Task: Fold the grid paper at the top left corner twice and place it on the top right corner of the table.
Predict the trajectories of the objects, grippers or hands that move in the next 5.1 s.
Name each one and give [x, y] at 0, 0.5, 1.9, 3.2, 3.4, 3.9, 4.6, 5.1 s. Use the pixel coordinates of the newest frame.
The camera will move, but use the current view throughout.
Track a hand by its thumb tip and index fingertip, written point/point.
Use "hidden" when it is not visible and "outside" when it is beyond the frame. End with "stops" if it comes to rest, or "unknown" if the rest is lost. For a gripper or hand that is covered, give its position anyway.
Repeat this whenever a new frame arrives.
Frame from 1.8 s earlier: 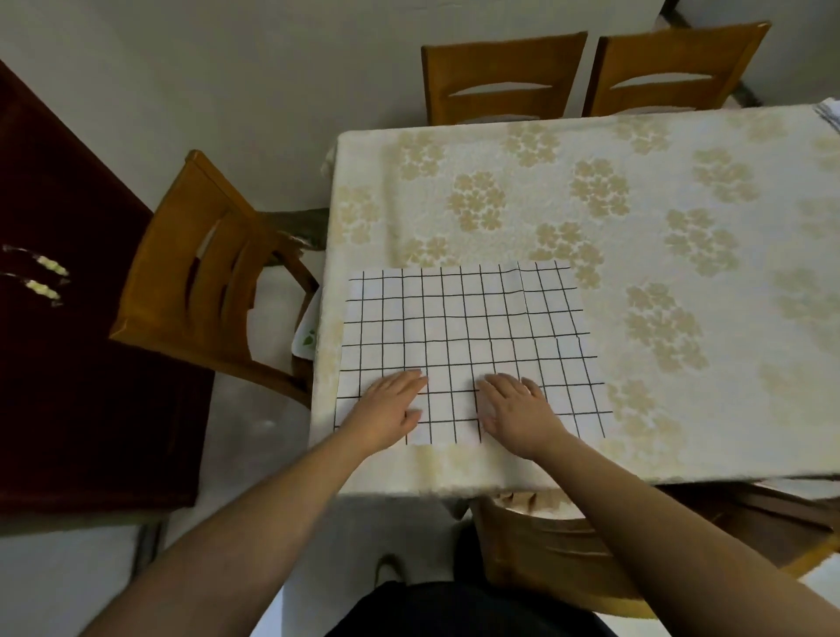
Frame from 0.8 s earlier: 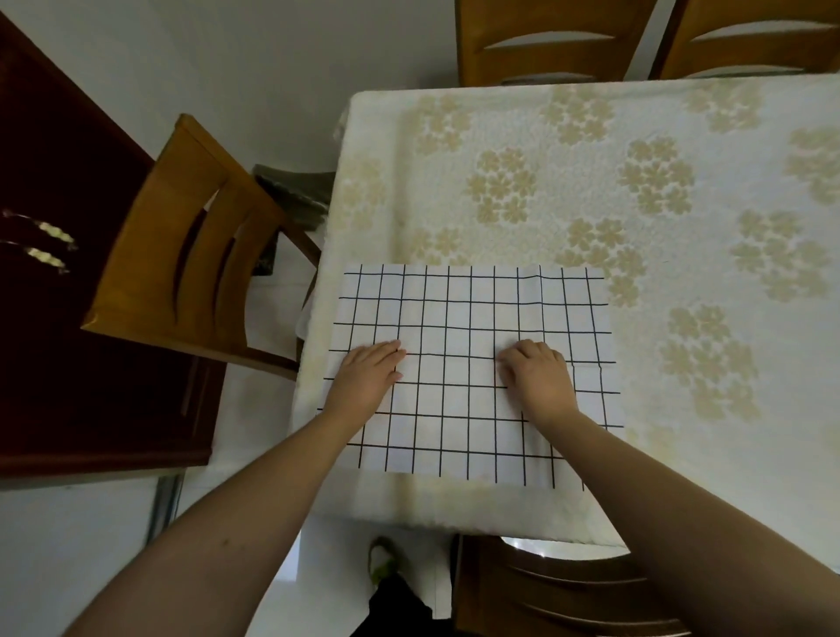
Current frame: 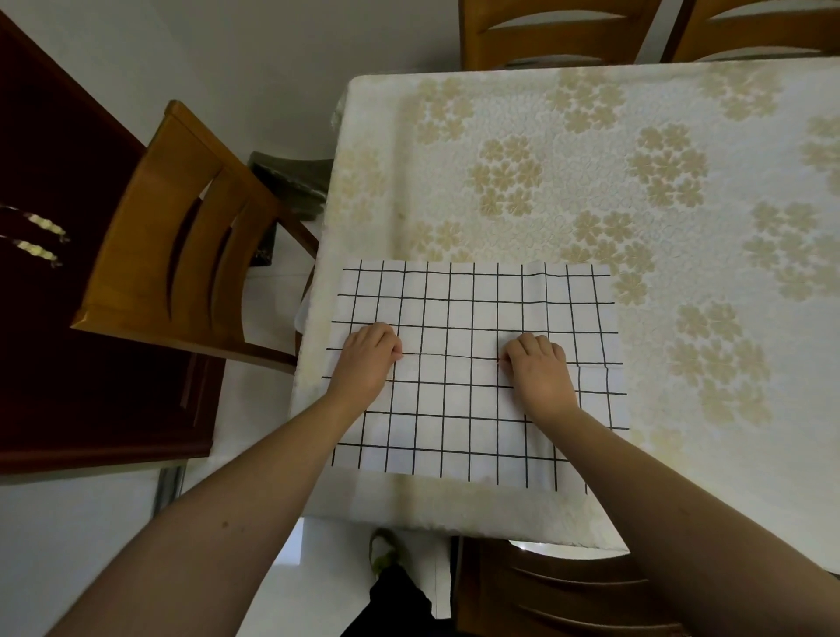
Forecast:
white grid paper: [472, 368] [473, 373] [454, 361] [462, 389] [461, 388] [466, 397] [515, 398] [537, 388]
left hand: [392, 357]/[394, 355] [408, 363]/[405, 358] [341, 362]/[355, 357] [326, 420]/[314, 400] [322, 418]/[307, 402] [329, 397]/[330, 395] [487, 406]/[486, 405] [509, 406]/[511, 377]
right hand: [512, 364]/[513, 363] [514, 363]/[511, 363] [564, 404]/[542, 390] [481, 467]/[489, 427] [482, 469]/[488, 426] [481, 463]/[486, 432] [535, 346]/[500, 378] [575, 369]/[583, 372]

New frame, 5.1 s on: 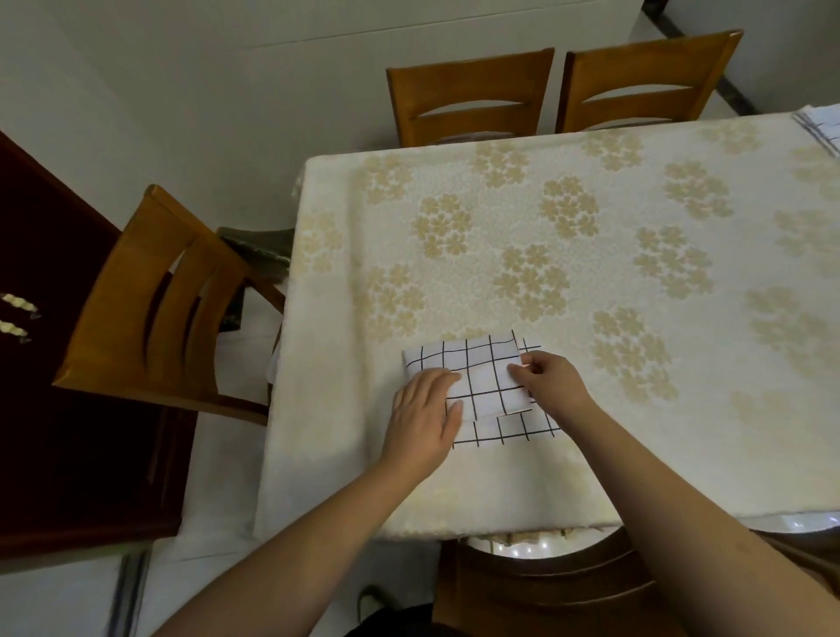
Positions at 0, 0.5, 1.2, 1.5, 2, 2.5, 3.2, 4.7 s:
white grid paper: [480, 385] [493, 391] [493, 392] [494, 391] [492, 391] [491, 390] [488, 388] [492, 403]
left hand: [457, 399]/[457, 377] [449, 416]/[445, 382] [445, 415]/[442, 383] [445, 413]/[439, 379] [445, 413]/[437, 380] [451, 405]/[446, 373] [469, 407]/[468, 371] [465, 359]/[462, 348]
right hand: [510, 366]/[517, 368] [545, 376]/[548, 373] [554, 383]/[552, 384] [557, 382]/[556, 381] [556, 381]/[555, 380] [544, 382]/[549, 365] [500, 411]/[513, 377] [511, 452]/[507, 449]

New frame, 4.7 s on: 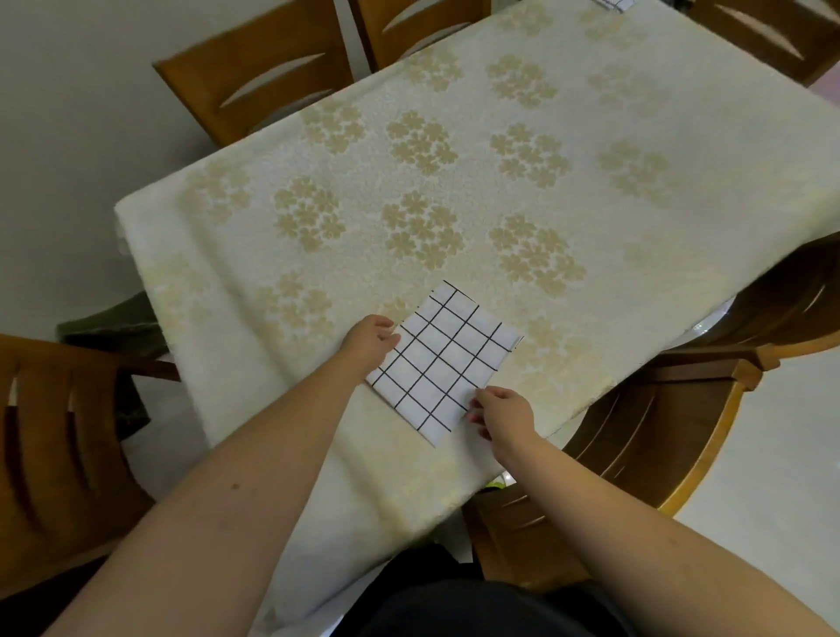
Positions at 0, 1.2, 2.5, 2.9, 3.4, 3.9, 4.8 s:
white grid paper: [442, 361] [394, 335] [399, 408] [394, 401] [394, 401] [404, 405] [392, 409]
left hand: [398, 334]/[389, 326] [334, 310]/[333, 306] [363, 421]/[364, 409] [384, 411]/[388, 385] [393, 416]/[380, 376] [386, 410]/[381, 372] [380, 407]/[346, 363]
right hand: [480, 396]/[475, 396] [457, 317]/[458, 314] [443, 409]/[441, 390] [406, 421]/[401, 383] [415, 419]/[418, 377] [451, 398]/[467, 381] [429, 398]/[426, 395]

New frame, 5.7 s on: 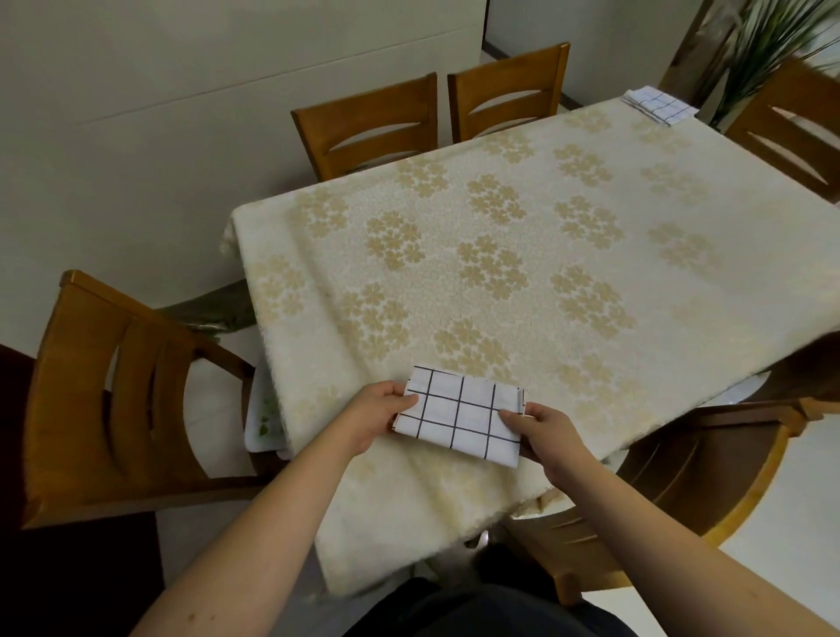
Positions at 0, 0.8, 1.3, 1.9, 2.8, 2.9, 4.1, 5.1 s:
white grid paper: [461, 415] [514, 427] [688, 488] outside outside outside outside outside
left hand: [416, 399]/[417, 398] [460, 399]/[469, 399] [605, 423]/[611, 432] outside outside outside outside outside
right hand: [501, 415]/[500, 416] [582, 430]/[567, 428] [767, 516]/[742, 511] outside outside outside outside outside

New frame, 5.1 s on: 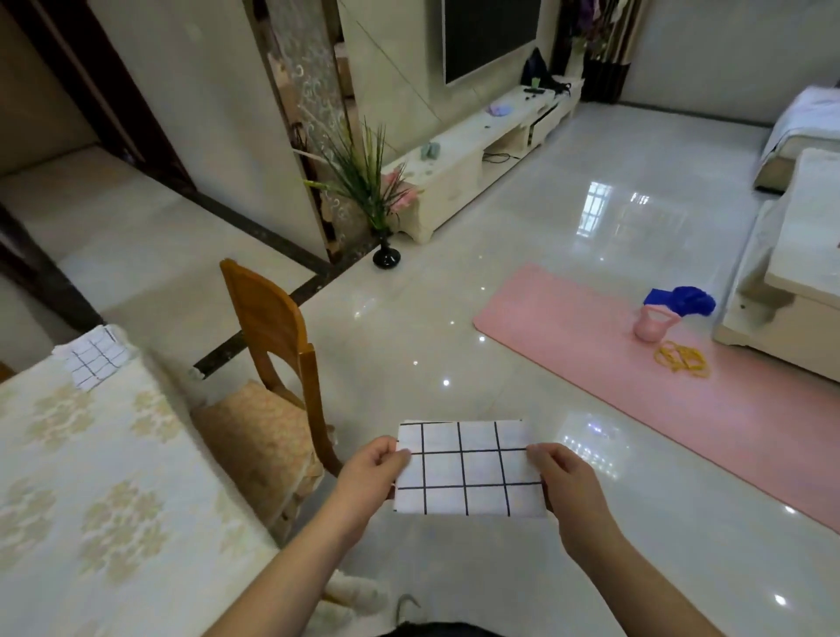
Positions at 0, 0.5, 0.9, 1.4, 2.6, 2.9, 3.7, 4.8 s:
white grid paper: [467, 468] [400, 352] [374, 308] [383, 258] [286, 205] [264, 194] [182, 222] [89, 302]
left hand: [413, 448]/[405, 467] [353, 342]/[354, 354] [331, 304]/[335, 313] [347, 257]/[351, 265] [253, 209]/[261, 217] [238, 201]/[244, 201] [163, 235]/[172, 237] [92, 321]/[101, 320]
right hand: [529, 451]/[522, 457] [448, 336]/[442, 342] [415, 290]/[412, 296] [416, 243]/[412, 248] [305, 189]/[305, 194] [276, 180]/[276, 184] [183, 210]/[184, 212] [63, 295]/[72, 298]

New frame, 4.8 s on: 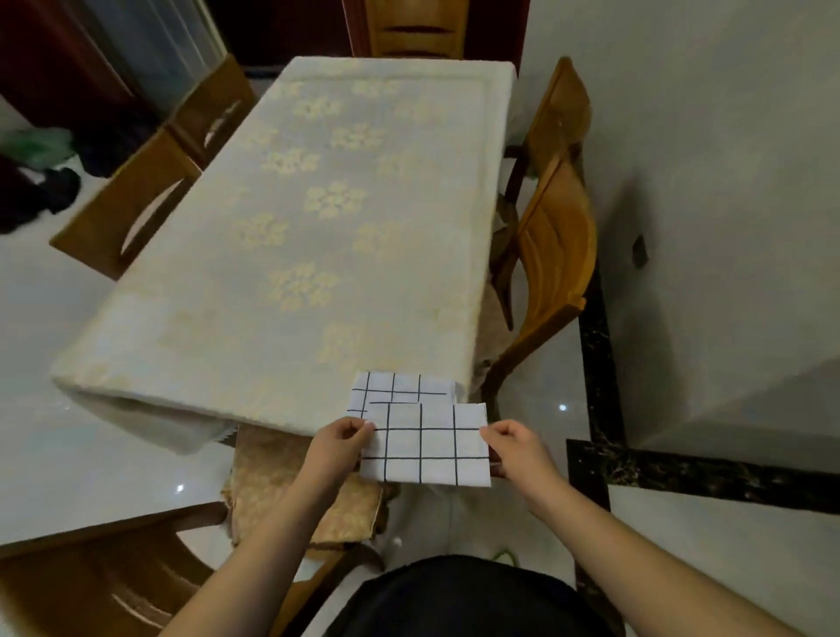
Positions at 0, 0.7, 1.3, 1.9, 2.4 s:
white grid paper: [425, 444] [398, 405] stops
left hand: [371, 422]/[375, 434] [348, 388]/[350, 393] [358, 382]/[353, 375] [392, 422]/[397, 396] [389, 421]/[391, 379]
right hand: [482, 428]/[479, 435] [446, 394]/[448, 400] [444, 364]/[449, 379] [409, 410]/[424, 383] [406, 419]/[420, 386]

